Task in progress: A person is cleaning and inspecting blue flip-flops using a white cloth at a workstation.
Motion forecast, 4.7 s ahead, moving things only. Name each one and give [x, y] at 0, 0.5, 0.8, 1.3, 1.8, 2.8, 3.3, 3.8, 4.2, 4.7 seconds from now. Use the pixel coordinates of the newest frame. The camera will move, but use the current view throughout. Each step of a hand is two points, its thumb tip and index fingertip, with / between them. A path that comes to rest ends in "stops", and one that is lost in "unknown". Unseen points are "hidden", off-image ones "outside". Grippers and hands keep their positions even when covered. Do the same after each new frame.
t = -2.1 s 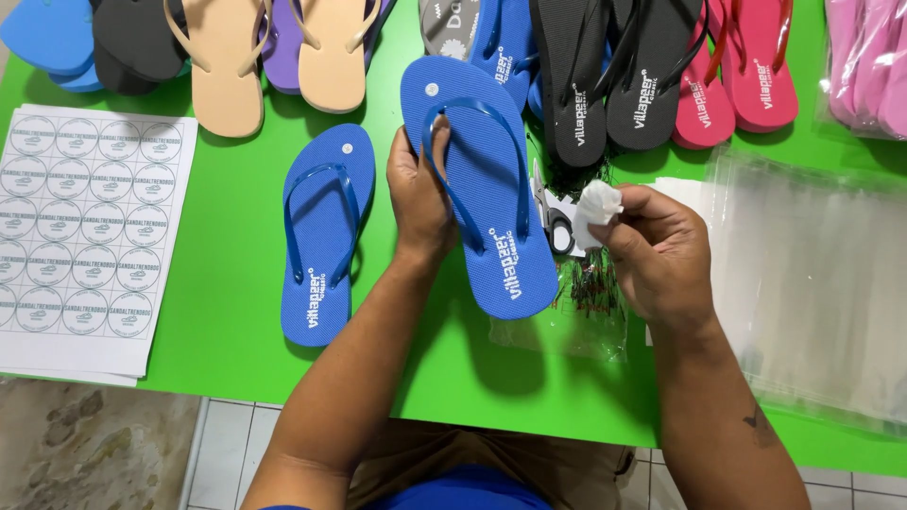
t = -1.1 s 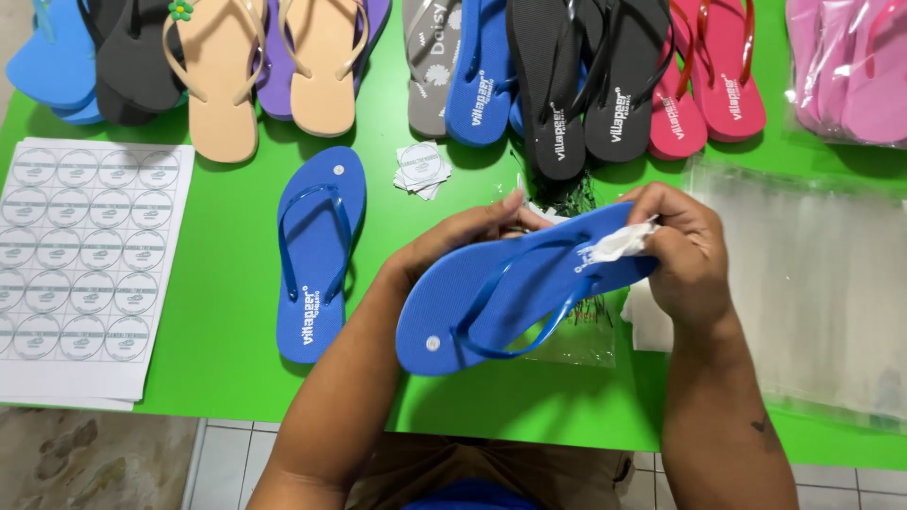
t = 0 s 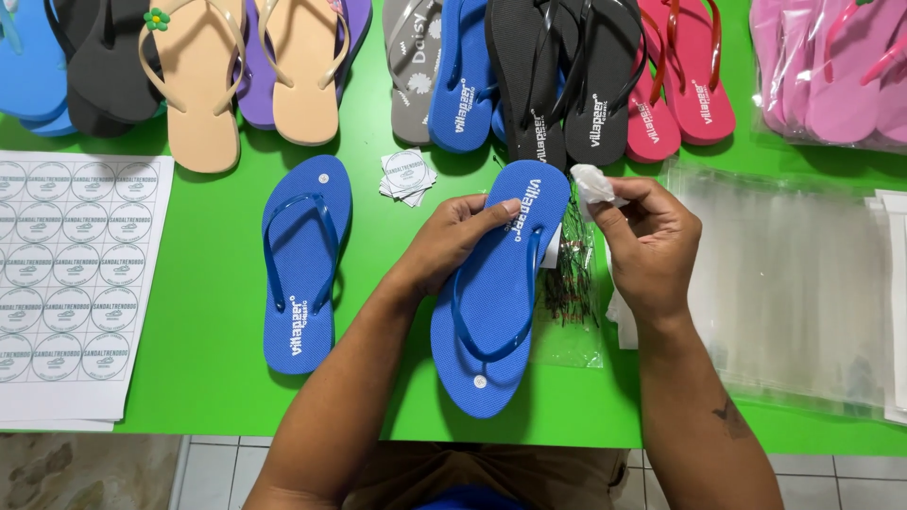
blue flip-flop: [499, 286] [497, 285] [493, 268] [488, 253] [460, 215] [418, 187] [414, 179] [483, 153] [608, 171] [538, 246]
small white cloth: [591, 186] [575, 197] [548, 216] [537, 214] [548, 243] [556, 236] [586, 211] [603, 211] hidden hidden
left hand: [528, 204]/[520, 224] [522, 200]/[517, 217] [503, 182]/[502, 195] [487, 171]/[489, 179] [416, 145]/[419, 158] [335, 144]/[346, 164] [323, 147]/[338, 158] [394, 138]/[397, 154] [403, 161]/[508, 170] [521, 210]/[532, 190]
right hand: [590, 197]/[596, 186] [565, 201]/[573, 193] [539, 225]/[548, 216] [528, 233]/[536, 225] [539, 246]/[545, 240] [547, 239]/[563, 241] [613, 212]/[602, 207] [559, 210]/[543, 248] [680, 175]/[642, 171] [584, 192]/[560, 224]

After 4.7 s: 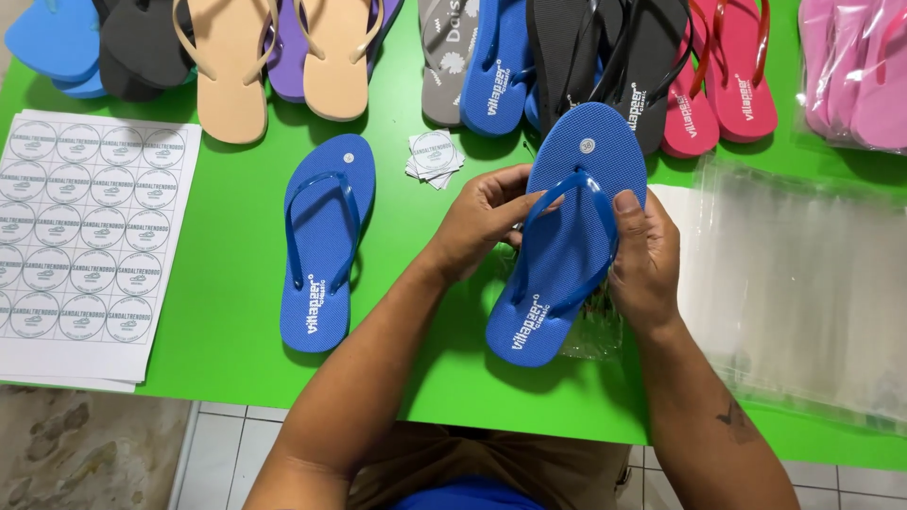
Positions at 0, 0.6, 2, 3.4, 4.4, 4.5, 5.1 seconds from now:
blue flip-flop: [570, 234] [557, 199] [487, 278] [480, 250] [479, 264] stops
blue flip-flop: [325, 242] [325, 242] [400, 283] [395, 243] [395, 261] stops
left hand: [555, 196]/[567, 176] [515, 148]/[515, 135] [376, 251]/[353, 267] [458, 315]/[454, 267] [620, 355]/[612, 287] [620, 356]/[608, 295] [622, 357]/[610, 295]
right hand: [623, 181]/[595, 212] [569, 210]/[585, 181] [513, 273]/[534, 235] [464, 297]/[465, 273] [609, 197]/[611, 193] [613, 196]/[611, 194] [601, 195]/[607, 191]

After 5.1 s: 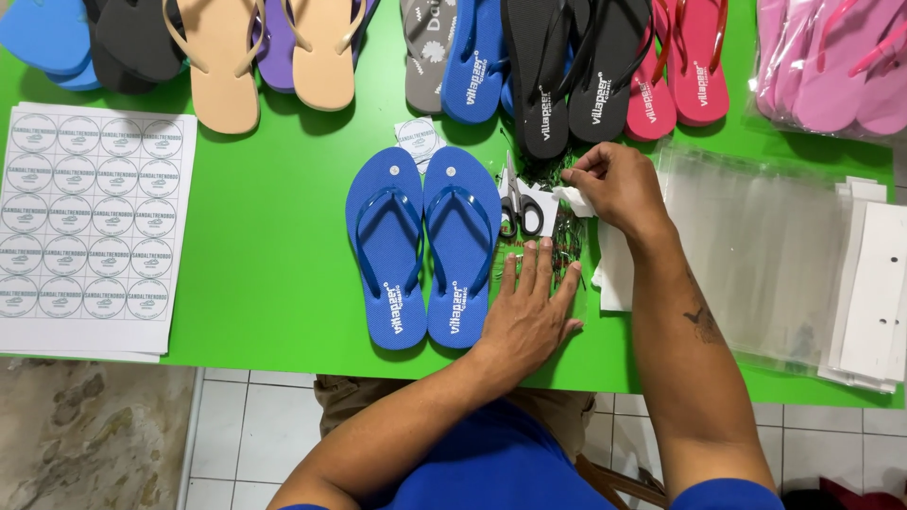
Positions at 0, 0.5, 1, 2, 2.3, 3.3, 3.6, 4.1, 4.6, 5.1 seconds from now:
thin black tag fastener: hidden [603, 138] [573, 155] [484, 277] [448, 238] [434, 248] [438, 249] [432, 241] [424, 246] [421, 251]
left hand: [583, 320]/[575, 267] [584, 321]/[576, 268] [590, 331]/[581, 263] [473, 286]/[476, 267] [407, 249]/[397, 231] [394, 248]/[390, 247] [424, 250]/[420, 247] [418, 253]/[426, 231] [417, 264]/[414, 219] [427, 295]/[384, 203]
right hand: [569, 177]/[575, 173] [614, 128]/[622, 133] [586, 139]/[590, 143] [498, 275]/[501, 273] [473, 244]/[480, 245] [477, 257]/[489, 260] [453, 257]/[458, 253] [445, 257]/[447, 234] [427, 253]/[425, 240] [428, 250]/[421, 244]

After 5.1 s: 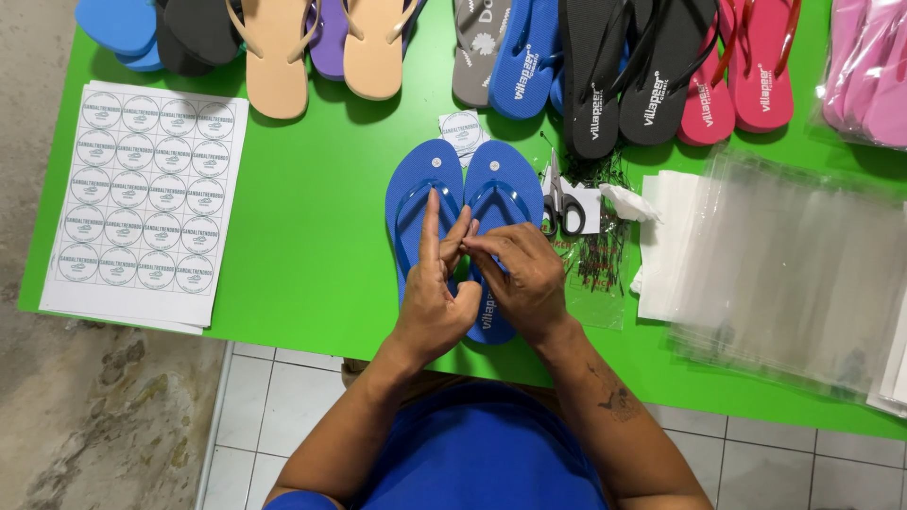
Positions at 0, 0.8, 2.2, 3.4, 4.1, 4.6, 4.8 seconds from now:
thin black tag fastener: [462, 244] [457, 236] [443, 241] [474, 229] stops
left hand: [464, 287]/[429, 193] [430, 235]/[410, 222] [421, 231]/[413, 230] [468, 230]/[465, 222] [468, 231]/[467, 223] [469, 234]/[469, 229] [470, 232]/[472, 230]
right hand: [469, 243]/[464, 237] [490, 232]/[488, 228] [488, 226]/[489, 221] [485, 230]/[483, 226] stops

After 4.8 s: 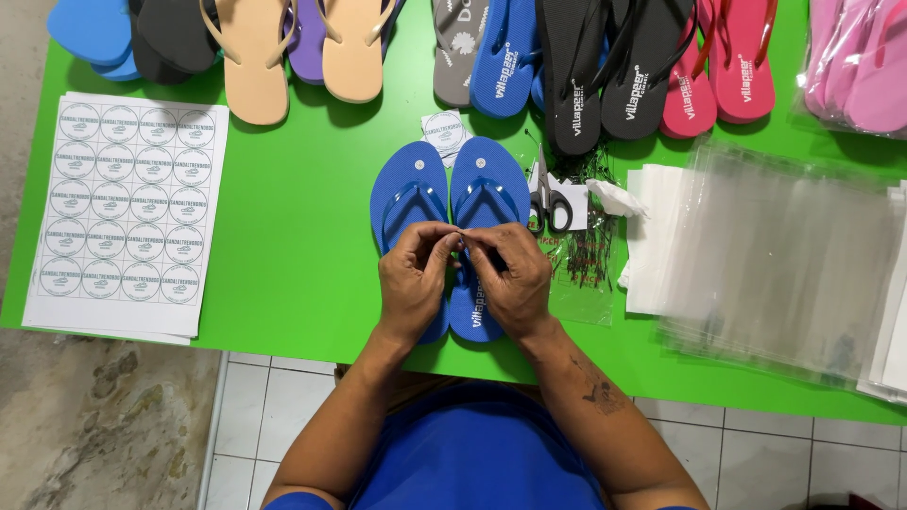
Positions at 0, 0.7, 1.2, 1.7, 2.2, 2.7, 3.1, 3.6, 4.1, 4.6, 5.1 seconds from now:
blue flip-flop: [488, 215] [488, 215] [488, 215] [488, 215] [487, 239] [465, 171] [475, 40] [465, 53] stops
blue flip-flop: [411, 218] [411, 218] [411, 218] [411, 218] [411, 241] [388, 168] [408, 17] [392, 46] stops
clear plastic bag with white header: [789, 264] [789, 264] [789, 264] [789, 264] [789, 264] [789, 264] [789, 264] [789, 264] [808, 273] [811, 272] [817, 275]
left hand: [454, 233]/[456, 231] [458, 232]/[458, 233] [459, 234]/[459, 234] [456, 232]/[456, 232] [475, 221]/[423, 167] [435, 159]/[410, 102] [452, 7]/outside [527, 153]/[510, 94] [551, 306]/[546, 267] [584, 315]/[590, 288] [736, 326]/[732, 291]
right hand: [470, 236]/[465, 231] [468, 235]/[466, 236] [467, 235]/[465, 238] [468, 236]/[466, 237] [508, 260]/[504, 247] [621, 346]/[622, 339] [612, 341]/[611, 329] [628, 337]/[641, 321] [681, 291]/[710, 292] [751, 288]/[739, 303] [774, 292]/[741, 290]

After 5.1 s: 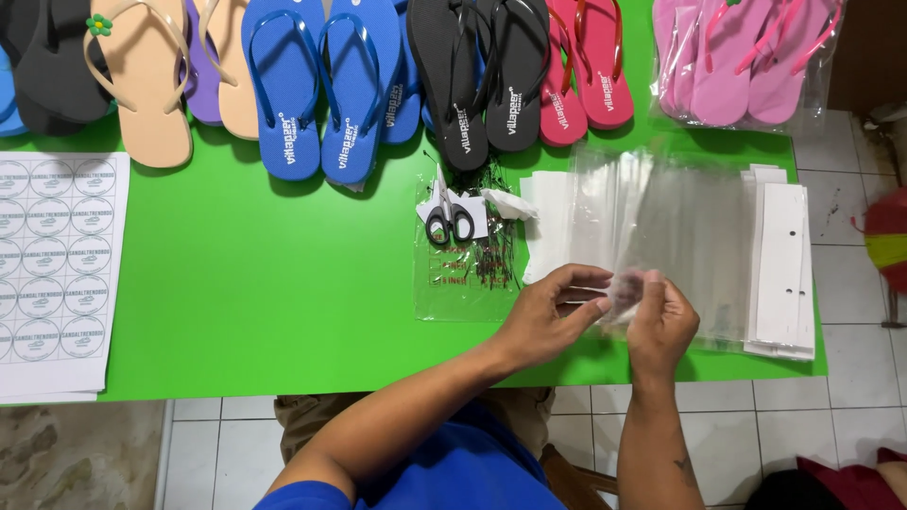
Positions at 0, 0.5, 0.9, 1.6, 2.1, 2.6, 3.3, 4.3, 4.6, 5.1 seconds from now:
clear plastic bag with white header: [701, 255] [658, 250] [642, 252] [559, 219] [317, 266] [303, 275] [302, 275] [295, 278] stops
left hand: [611, 303]/[608, 273] [588, 257]/[576, 252] [560, 258]/[554, 270] [394, 255]/[401, 256] [174, 279]/[149, 294] [370, 286]/[344, 236] [237, 248]/[178, 209] [284, 167]/[276, 176] [282, 165]/[278, 176] [268, 164]/[269, 170]
right hand: [649, 271]/[625, 273] [566, 309]/[569, 289] [693, 254]/[756, 252] [651, 267]/[648, 275] [418, 278]/[432, 291] [409, 276]/[425, 287] [397, 279]/[433, 257] [375, 324]/[380, 291] [379, 239]/[383, 230] [343, 157]/[370, 164]

